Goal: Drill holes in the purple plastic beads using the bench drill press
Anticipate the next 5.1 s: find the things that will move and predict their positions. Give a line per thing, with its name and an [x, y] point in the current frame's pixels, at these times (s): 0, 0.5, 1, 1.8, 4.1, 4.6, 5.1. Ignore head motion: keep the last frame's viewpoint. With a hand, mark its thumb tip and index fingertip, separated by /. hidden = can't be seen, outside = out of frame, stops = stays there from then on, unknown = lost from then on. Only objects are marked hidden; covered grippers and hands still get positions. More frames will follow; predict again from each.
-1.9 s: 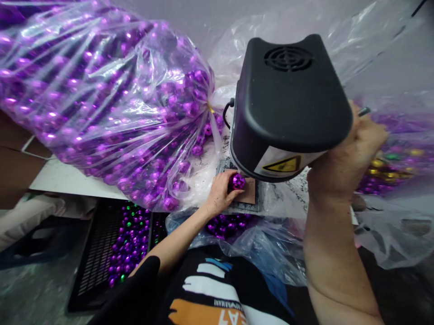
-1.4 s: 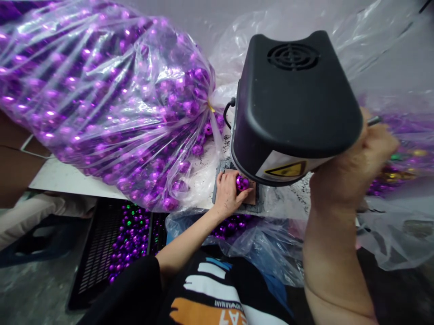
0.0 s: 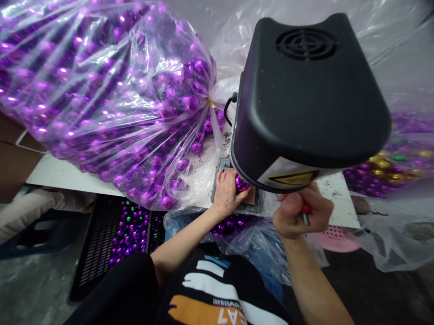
drill press lever with red grip: [304, 209] [355, 192] [356, 187] [356, 187] hidden hidden hidden
large clear bag of purple beads: [114, 96] [114, 96] [114, 96] [90, 92] [80, 95] stops
shiny purple bead: hidden hidden hidden hidden [222, 183] [236, 182] [241, 182]
left hand: [249, 188]/[242, 176] [247, 186]/[241, 175] [231, 228]/[220, 196] [155, 169]/[154, 163] [227, 190]/[221, 174] [241, 188]/[238, 173] [244, 188]/[242, 174]
right hand: [285, 193]/[280, 199] [328, 172]/[309, 178] [326, 166]/[312, 176] [336, 164]/[310, 171] unknown

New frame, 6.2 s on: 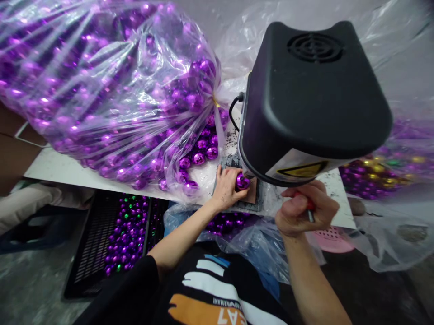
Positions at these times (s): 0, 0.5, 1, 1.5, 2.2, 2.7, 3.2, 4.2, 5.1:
drill press lever with red grip: [309, 207] [297, 207] [378, 150] [375, 151] [374, 121] [377, 121] [376, 121] [377, 124] [318, 205]
shiny purple bead: [243, 181] [243, 181] [232, 207] hidden hidden hidden hidden hidden hidden
shiny purple bead: hidden hidden hidden hidden [214, 172] [222, 176] [231, 176] [242, 180] [242, 181]
left hand: [246, 187]/[245, 174] [246, 187]/[244, 174] [239, 216]/[237, 193] [205, 164]/[201, 155] [210, 161]/[221, 166] [219, 169]/[222, 165] [237, 182]/[229, 169] [245, 185]/[241, 171] [245, 187]/[244, 176]
right hand: [291, 194]/[286, 190] [285, 192]/[283, 187] [360, 127]/[323, 150] [362, 126]/[327, 152] [360, 102]/[329, 133] [360, 104]/[333, 135] [362, 102]/[333, 136] [364, 107]/[328, 133] [295, 187]/[291, 188]

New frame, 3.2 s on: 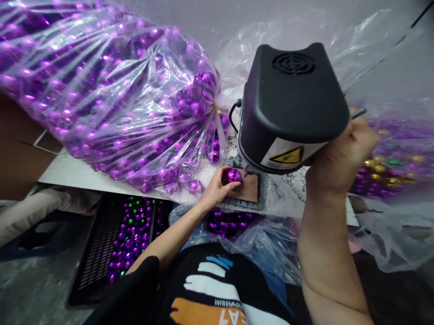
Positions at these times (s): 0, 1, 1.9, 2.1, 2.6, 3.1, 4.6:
drill press lever with red grip: [351, 118] [353, 120] [312, 195] [307, 197] [299, 198] [348, 170] [344, 161]
shiny purple bead: [233, 176] [243, 180] [244, 182] [244, 181] [244, 181] [242, 181] hidden
left hand: [239, 181]/[231, 170] [247, 185]/[243, 172] [247, 187]/[245, 176] [247, 187]/[245, 176] [247, 187]/[245, 175] [247, 187]/[243, 174] [238, 182]/[235, 169]
right hand: [338, 103]/[320, 133] [339, 107]/[315, 130] [291, 180]/[288, 181] [290, 183]/[284, 183] [281, 185]/[277, 185] [327, 151]/[306, 162] [323, 142]/[311, 161]

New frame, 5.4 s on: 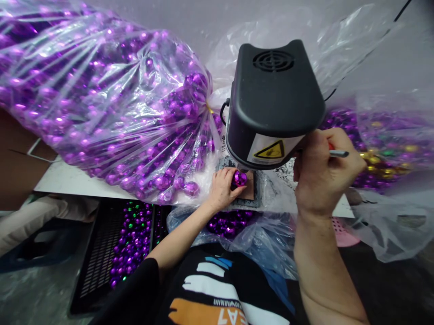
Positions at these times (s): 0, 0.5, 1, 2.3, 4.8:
drill press lever with red grip: [331, 150] [303, 187] [298, 191] [335, 153] hidden
shiny purple bead: [240, 179] [239, 178] [239, 179] [233, 217] hidden
shiny purple bead: [191, 189] [191, 189] [191, 189] [191, 189] [238, 178]
left hand: [243, 185]/[237, 171] [244, 186]/[238, 171] [244, 186]/[238, 171] [233, 217]/[233, 195] [242, 185]/[237, 170]
right hand: [311, 129]/[302, 154] [290, 172]/[282, 170] [282, 179]/[277, 174] [322, 134]/[294, 148] unknown

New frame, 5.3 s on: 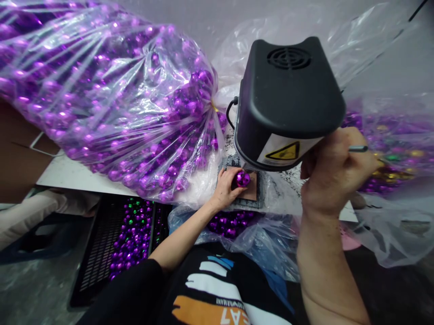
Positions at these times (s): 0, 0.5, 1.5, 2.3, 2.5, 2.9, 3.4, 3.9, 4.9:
drill press lever with red grip: hidden hidden [303, 194] [338, 158] [351, 145] stops
shiny purple bead: [243, 179] [243, 178] [243, 178] [242, 178] [235, 199] hidden hidden hidden hidden
left hand: [247, 187]/[242, 172] [248, 183]/[243, 170] [249, 184]/[245, 175] [248, 184]/[241, 171] [245, 206]/[239, 186] [149, 190]/[123, 185] [164, 158]/[151, 161] [177, 169]/[169, 159] [194, 176]/[193, 164]

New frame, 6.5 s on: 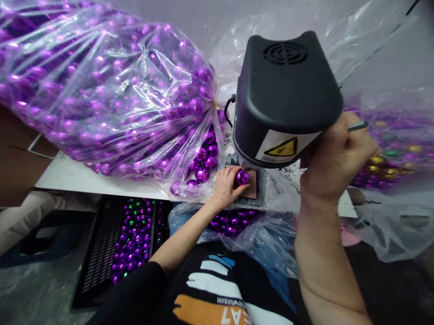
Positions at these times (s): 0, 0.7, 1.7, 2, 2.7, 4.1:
drill press lever with red grip: [349, 128] [309, 189] [289, 190] [334, 168] [343, 149] [346, 112]
left hand: [248, 184]/[242, 169] [248, 185]/[243, 170] [248, 185]/[243, 171] [249, 184]/[241, 169] [208, 182]/[212, 174] [243, 182]/[238, 169]
right hand: [336, 111]/[307, 137] [292, 177]/[287, 171] [278, 178]/[274, 185] [308, 154]/[301, 160] [329, 127]/[313, 150] [321, 92]/[311, 122]

